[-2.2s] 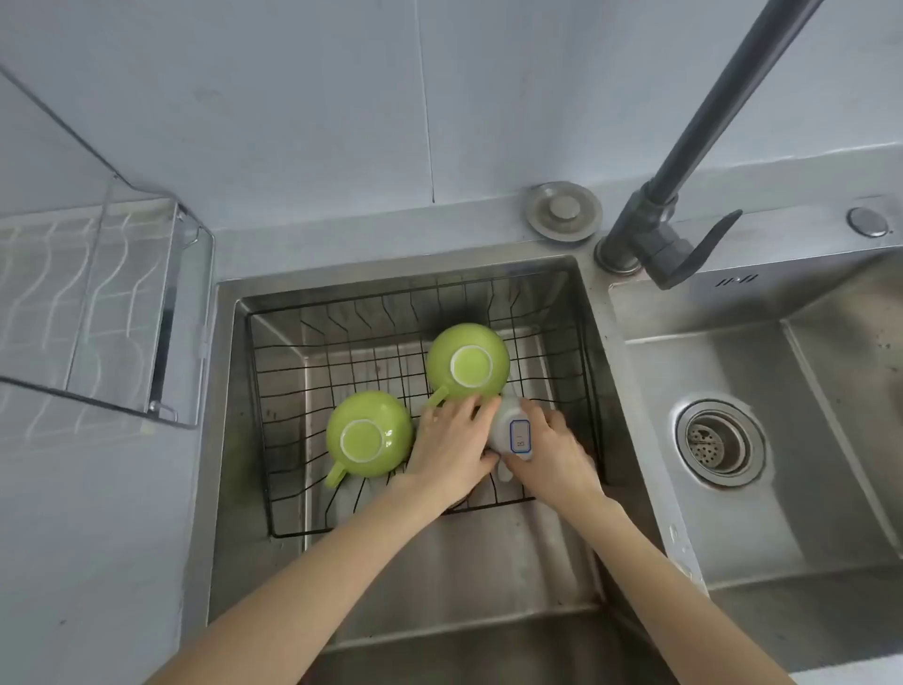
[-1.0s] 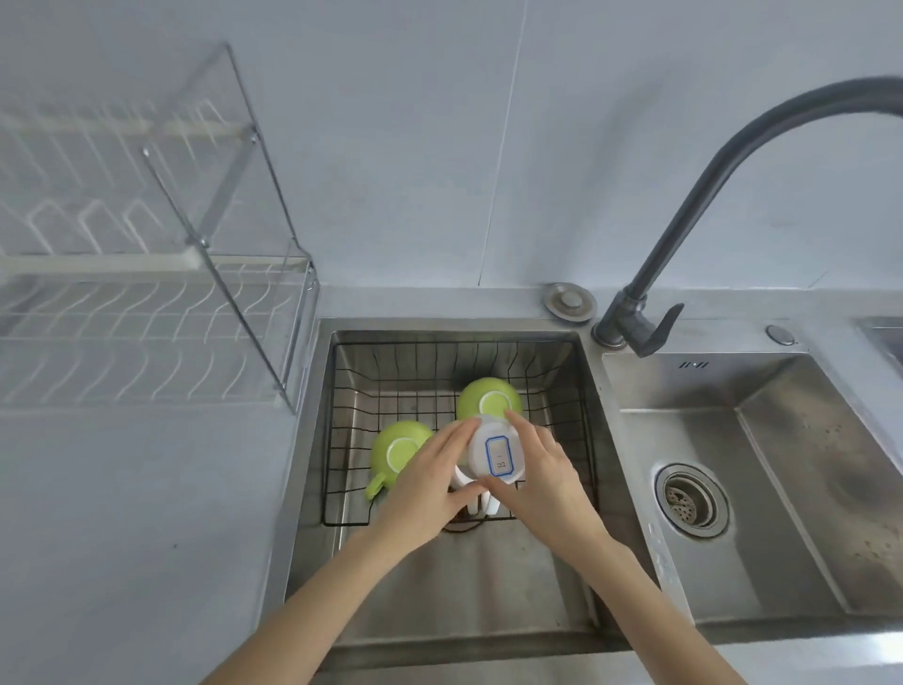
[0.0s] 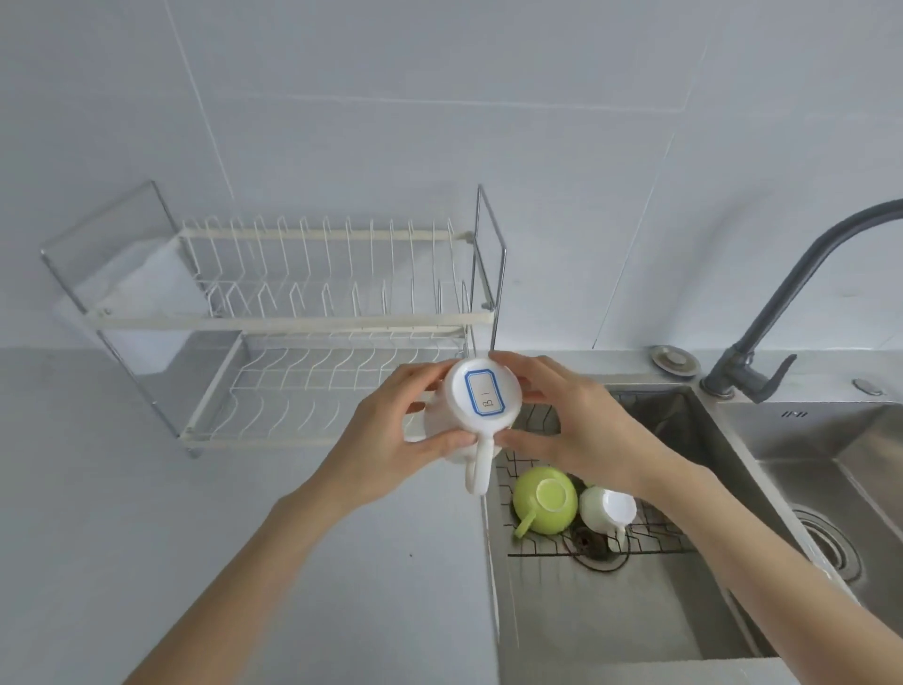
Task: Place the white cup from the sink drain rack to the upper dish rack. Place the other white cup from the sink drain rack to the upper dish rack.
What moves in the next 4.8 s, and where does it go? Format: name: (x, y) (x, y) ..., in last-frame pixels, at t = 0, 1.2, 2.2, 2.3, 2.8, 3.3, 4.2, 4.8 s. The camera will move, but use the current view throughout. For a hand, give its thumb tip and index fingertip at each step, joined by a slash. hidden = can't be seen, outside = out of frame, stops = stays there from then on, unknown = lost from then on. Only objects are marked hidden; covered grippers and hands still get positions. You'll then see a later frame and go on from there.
white cup with blue label: (473, 407) (417, 261) (416, 275) stops
left hand: (473, 434)/(469, 362) (411, 262)/(412, 234) (411, 207)/(411, 161) (426, 203)/(429, 151) (556, 252)/(563, 189) (643, 372)/(637, 319) (624, 482)/(608, 457) (605, 515)/(590, 480)
right hand: (489, 435)/(480, 350) (422, 256)/(421, 220) (441, 232)/(440, 168) (456, 228)/(459, 156) (599, 282)/(616, 198) (686, 395)/(692, 332) (653, 485)/(647, 453) (619, 503)/(613, 486)

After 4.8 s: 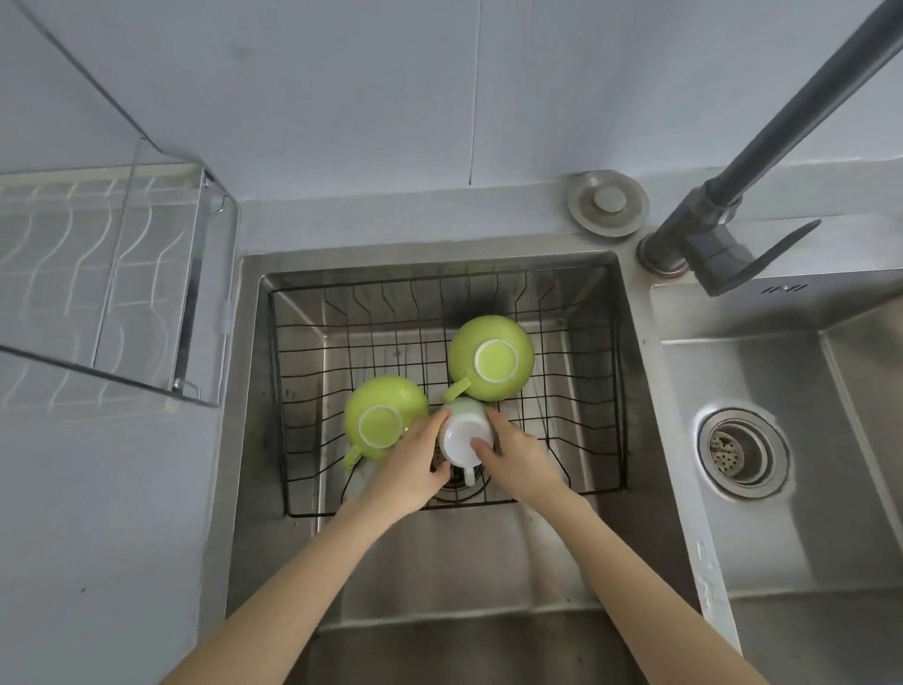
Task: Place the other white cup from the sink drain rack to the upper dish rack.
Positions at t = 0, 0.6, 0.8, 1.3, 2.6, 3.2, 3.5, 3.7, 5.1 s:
plain white cup: (464, 434) (467, 435) (469, 438) (438, 492) hidden hidden outside outside outside
left hand: (451, 457)/(446, 404) (462, 462)/(450, 400) (466, 469)/(455, 400) (428, 549)/(423, 438) unknown
right hand: (475, 438)/(483, 404) (477, 439)/(485, 405) (481, 446)/(488, 409) (455, 551)/(451, 457) unknown

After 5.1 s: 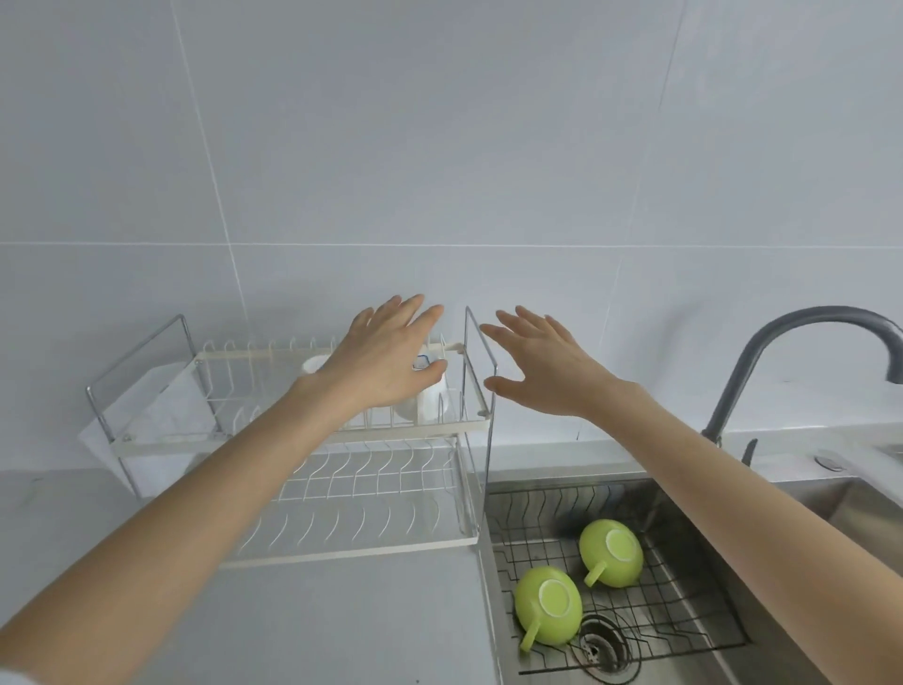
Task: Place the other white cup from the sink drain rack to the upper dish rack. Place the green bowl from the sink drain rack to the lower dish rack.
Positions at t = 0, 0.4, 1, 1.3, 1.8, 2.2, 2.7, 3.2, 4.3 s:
green bowl with handle: (611, 552) (611, 552) (611, 552) (611, 552) (611, 552) (613, 547) (609, 553) (625, 554) (531, 613)
left hand: (449, 355)/(443, 298) (585, 381)/(576, 320) (638, 438)/(620, 384) (638, 464)/(618, 417) (626, 513)/(603, 481) (617, 535)/(591, 520) (608, 536)/(586, 525) (623, 534)/(594, 525) (521, 647)/(489, 580)
right hand: (490, 375)/(485, 316) (633, 400)/(622, 341) (691, 451)/(674, 398) (677, 471)/(662, 425) (653, 525)/(642, 492) (635, 546)/(636, 533) (626, 542)/(631, 534) (639, 535)/(640, 522) (528, 636)/(548, 551)

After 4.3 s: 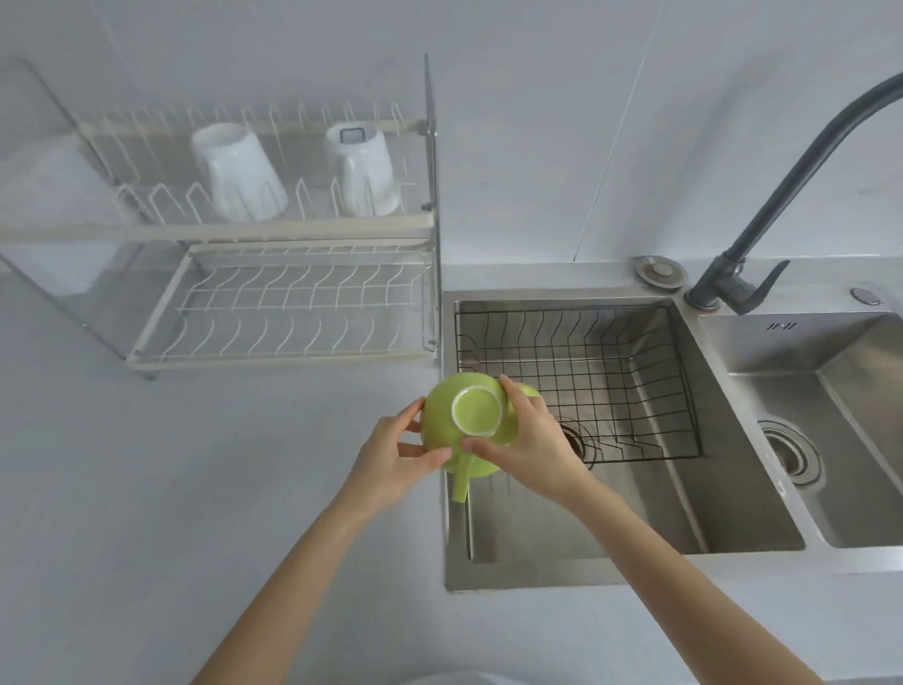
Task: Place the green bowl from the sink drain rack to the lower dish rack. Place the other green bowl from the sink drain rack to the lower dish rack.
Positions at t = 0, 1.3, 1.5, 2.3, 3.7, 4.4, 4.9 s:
green bowl with handle: (470, 422) (376, 320) (382, 316) (383, 307) stops
green bowl with handle: (526, 394) (526, 394) (526, 394) (526, 394) (526, 394) (518, 409) (516, 413)
left hand: (450, 450)/(430, 391) (359, 342)/(342, 295) (367, 333)/(352, 301) (367, 324)/(355, 294) (517, 407)/(504, 366) (524, 397)/(507, 374) (527, 399)/(509, 374)
right hand: (457, 442)/(499, 368) (357, 323)/(392, 281) (363, 314)/(395, 275) (373, 310)/(396, 271) (549, 420)/(554, 374) (537, 421)/(547, 407) (526, 409)/(540, 413)

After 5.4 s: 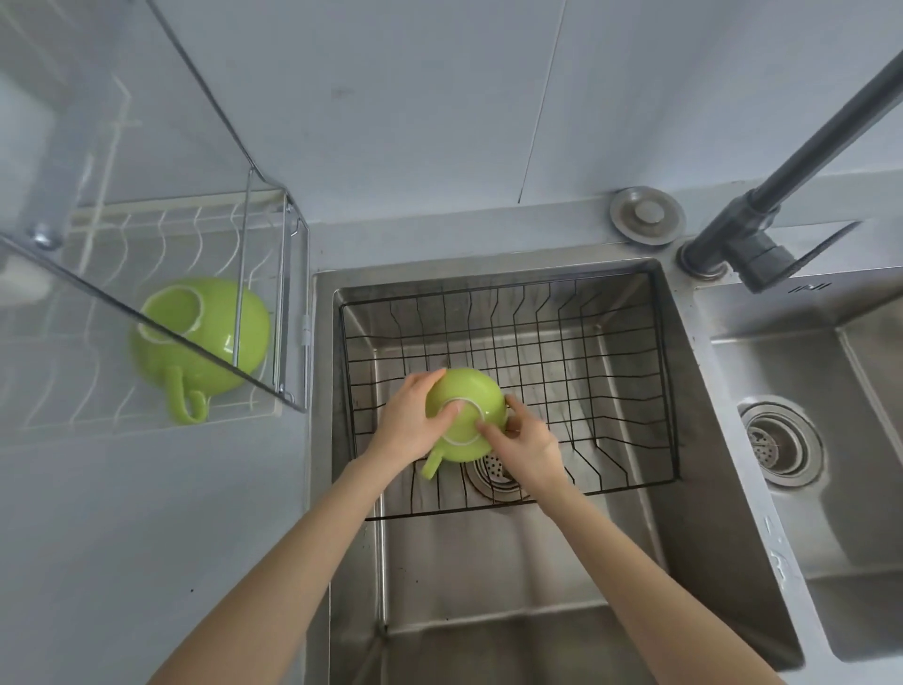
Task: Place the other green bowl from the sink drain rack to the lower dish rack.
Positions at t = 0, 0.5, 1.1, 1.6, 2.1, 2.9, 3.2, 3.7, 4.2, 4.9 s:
green bowl with handle: (202, 336) (202, 336) (202, 336) (202, 336) (202, 336) (202, 336) (202, 336) (184, 339) (189, 340) (181, 341)
green bowl with handle: (463, 414) (438, 466) (271, 532) (54, 485) (13, 378) (36, 361) (31, 360) (45, 359) (76, 361) (73, 358)
left hand: (460, 397)/(442, 360) (412, 472)/(395, 409) (221, 606)/(187, 486) outside outside outside outside (27, 389)/outside (63, 387)/(35, 311) (66, 384)/(33, 306)
right hand: (476, 418)/(498, 392) (458, 458)/(481, 410) (254, 529)/(304, 470) (2, 469)/(94, 410) outside/(46, 315) outside/(70, 316) outside/(45, 301) (145, 367)/(173, 296) (163, 374)/(188, 298) (165, 376)/(188, 296)

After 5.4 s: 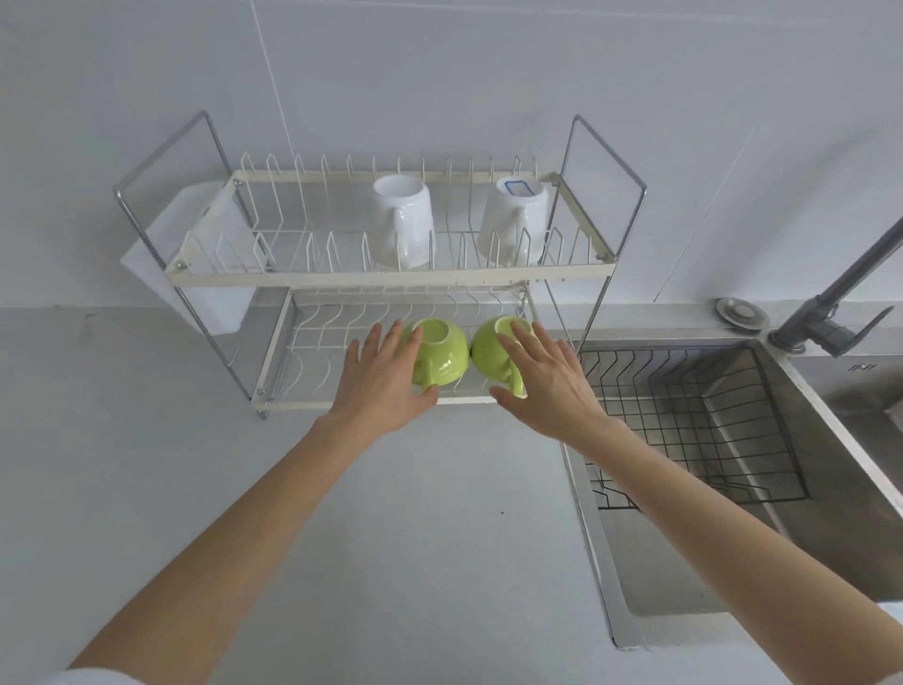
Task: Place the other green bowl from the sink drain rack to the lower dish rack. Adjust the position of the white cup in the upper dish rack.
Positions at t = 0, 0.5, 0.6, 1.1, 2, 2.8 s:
white cup with blue label: (514, 220) (514, 220) (514, 220) (514, 220) (526, 221) (532, 224)
plain white cup: (401, 220) (401, 220) (401, 220) (401, 220) (467, 226) (473, 224)
left hand: (436, 383)/(416, 322) (427, 304)/(415, 248) (424, 256)/(415, 203) (424, 178)/(411, 136) (484, 215)/(475, 177) (491, 215)/(479, 179)
right hand: (490, 383)/(501, 326) (519, 329)/(522, 270) (526, 280)/(527, 226) (504, 195)/(508, 153) (526, 216)/(526, 173) (538, 217)/(534, 187)

